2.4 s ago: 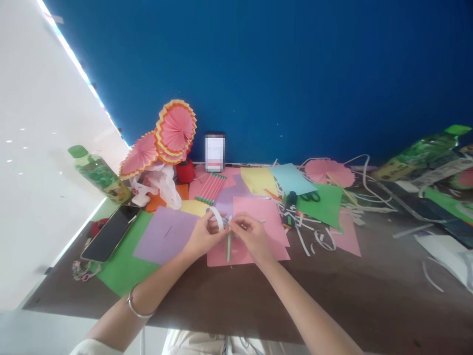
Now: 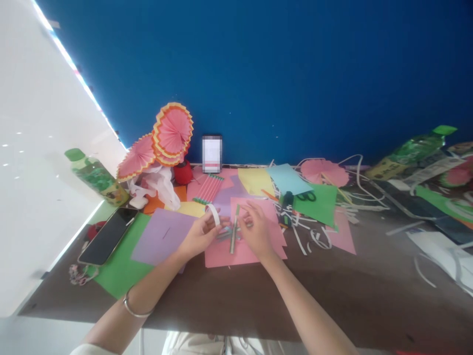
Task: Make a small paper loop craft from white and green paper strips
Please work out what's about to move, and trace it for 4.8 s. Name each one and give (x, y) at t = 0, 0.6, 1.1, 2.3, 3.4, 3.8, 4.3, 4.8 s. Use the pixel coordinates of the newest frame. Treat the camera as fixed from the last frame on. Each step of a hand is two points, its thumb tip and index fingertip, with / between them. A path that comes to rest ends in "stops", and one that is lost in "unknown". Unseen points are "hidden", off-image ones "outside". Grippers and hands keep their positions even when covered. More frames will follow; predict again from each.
white tape roll: (212, 217) (216, 220) (217, 221) (183, 209) stops
left hand: (223, 225)/(222, 211) (226, 232)/(230, 218) (226, 233)/(230, 215) (192, 223)/(195, 205) (200, 224)/(204, 213) (200, 223)/(204, 212) (200, 222)/(206, 210) (306, 220)/(304, 230)
right hand: (239, 216)/(238, 208) (230, 234)/(220, 227) (230, 229)/(225, 231) (301, 215)/(301, 218) (285, 217)/(295, 226) (289, 213)/(288, 215) (284, 216)/(294, 211) (298, 220)/(308, 212)

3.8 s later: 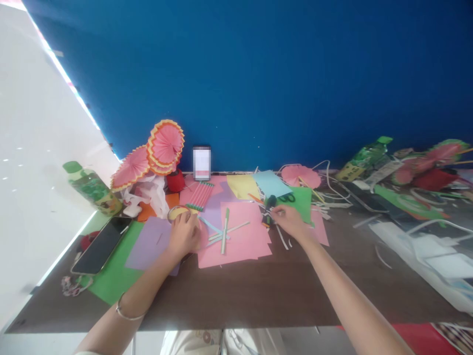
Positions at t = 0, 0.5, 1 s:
left hand: (193, 227)/(197, 217) (193, 226)/(198, 214) (282, 216)/(282, 226)
right hand: (272, 212)/(271, 215) (268, 216)/(276, 211) (278, 218)/(286, 210)

